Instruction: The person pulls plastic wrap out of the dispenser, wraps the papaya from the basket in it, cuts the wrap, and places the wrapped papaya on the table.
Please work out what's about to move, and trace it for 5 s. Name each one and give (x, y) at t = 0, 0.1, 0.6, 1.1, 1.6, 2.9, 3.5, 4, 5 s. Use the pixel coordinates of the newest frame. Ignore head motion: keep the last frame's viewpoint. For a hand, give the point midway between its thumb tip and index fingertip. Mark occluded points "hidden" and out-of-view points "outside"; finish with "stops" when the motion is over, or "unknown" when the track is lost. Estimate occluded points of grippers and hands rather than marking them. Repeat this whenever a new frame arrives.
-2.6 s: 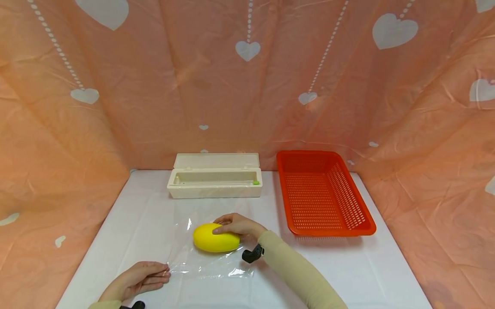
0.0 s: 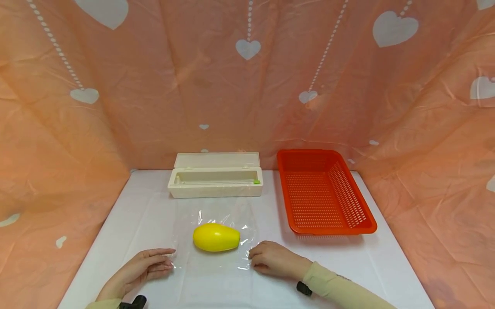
yellow papaya: (216, 238) (216, 238) (216, 238) (216, 238) (216, 238) (219, 227) (217, 226) (216, 226) (216, 222)
clear plastic wrap sheet: (214, 234) (214, 234) (215, 229) (214, 227) (214, 223) (220, 220) (218, 220) stops
left hand: (168, 254) (168, 252) (167, 252) (165, 253) (168, 242) (190, 211) (183, 217) (179, 219) (182, 224)
right hand: (251, 269) (251, 266) (251, 251) (249, 244) (245, 233) (244, 225) (245, 220) (243, 217) (238, 220)

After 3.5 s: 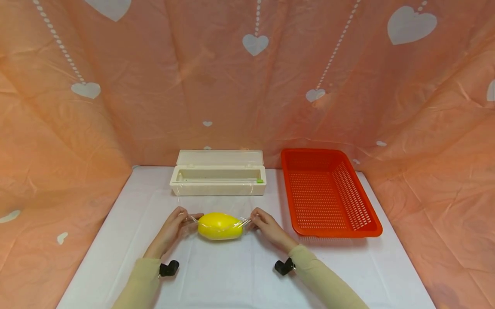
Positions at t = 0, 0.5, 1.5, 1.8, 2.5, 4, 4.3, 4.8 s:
left hand: (185, 215) (181, 217) (183, 222) (183, 224) (182, 226) (187, 211) (187, 212) (188, 215)
right hand: (248, 220) (246, 216) (240, 219) (241, 220) (238, 221) (240, 225) (239, 225) (236, 223)

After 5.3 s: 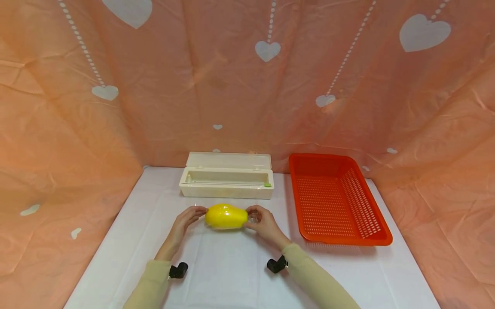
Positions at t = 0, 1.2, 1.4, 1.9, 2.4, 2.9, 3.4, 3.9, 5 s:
yellow papaya: (226, 216) (226, 205) (227, 206) (228, 204) (227, 202) (227, 198) (227, 186) (227, 172) (226, 168)
clear plastic wrap sheet: (226, 214) (226, 204) (227, 204) (227, 203) (226, 201) (227, 198) (226, 187) (227, 173) (226, 171)
left hand: (197, 209) (208, 205) (208, 206) (205, 205) (204, 199) (205, 194) (204, 187) (202, 174) (199, 169)
right hand: (242, 218) (240, 207) (240, 206) (242, 204) (242, 199) (239, 197) (240, 183) (242, 167) (243, 166)

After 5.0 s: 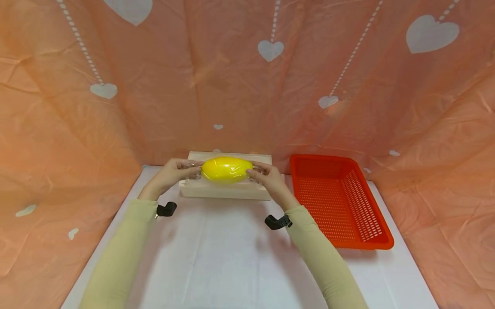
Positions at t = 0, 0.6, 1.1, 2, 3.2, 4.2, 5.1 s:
yellow papaya: (227, 169) (227, 209) (228, 210) (228, 207) stops
clear plastic wrap sheet: (227, 172) (227, 206) stops
left hand: (199, 169) (200, 206) (204, 207) (201, 203) (197, 202) (195, 203) (192, 204)
right hand: (244, 167) (243, 207) (243, 207) (249, 206) (252, 205) stops

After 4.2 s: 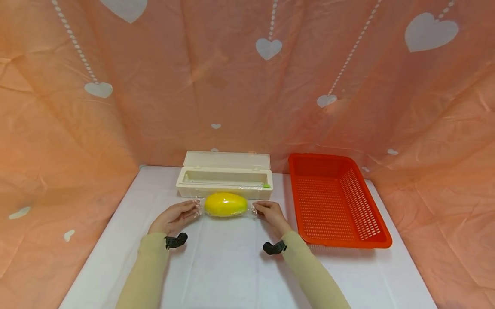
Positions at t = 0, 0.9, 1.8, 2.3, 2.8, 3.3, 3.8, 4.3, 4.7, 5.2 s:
left hand: (192, 203) (189, 204) (208, 180) (244, 171) (258, 179) (263, 182) stops
right hand: (251, 205) (252, 204) (262, 195) (263, 190) (261, 186) (262, 185) stops

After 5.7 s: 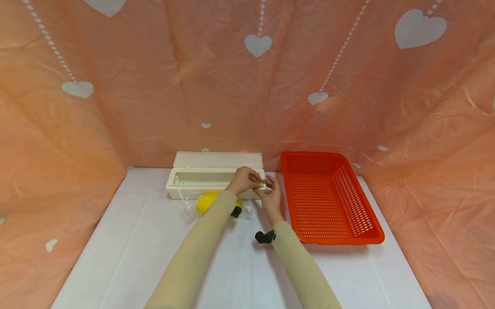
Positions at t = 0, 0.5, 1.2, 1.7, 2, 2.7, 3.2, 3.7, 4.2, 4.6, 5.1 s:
green sliding cutter: (261, 185) (260, 184) (255, 184) (254, 184) (254, 184) (222, 183) (215, 184) (209, 185) (179, 185) (171, 185) (170, 185)
left hand: (258, 183) (255, 183) (250, 181) (250, 182) (250, 183) (221, 183) (214, 183) (205, 182) (177, 183) (167, 183) (159, 182)

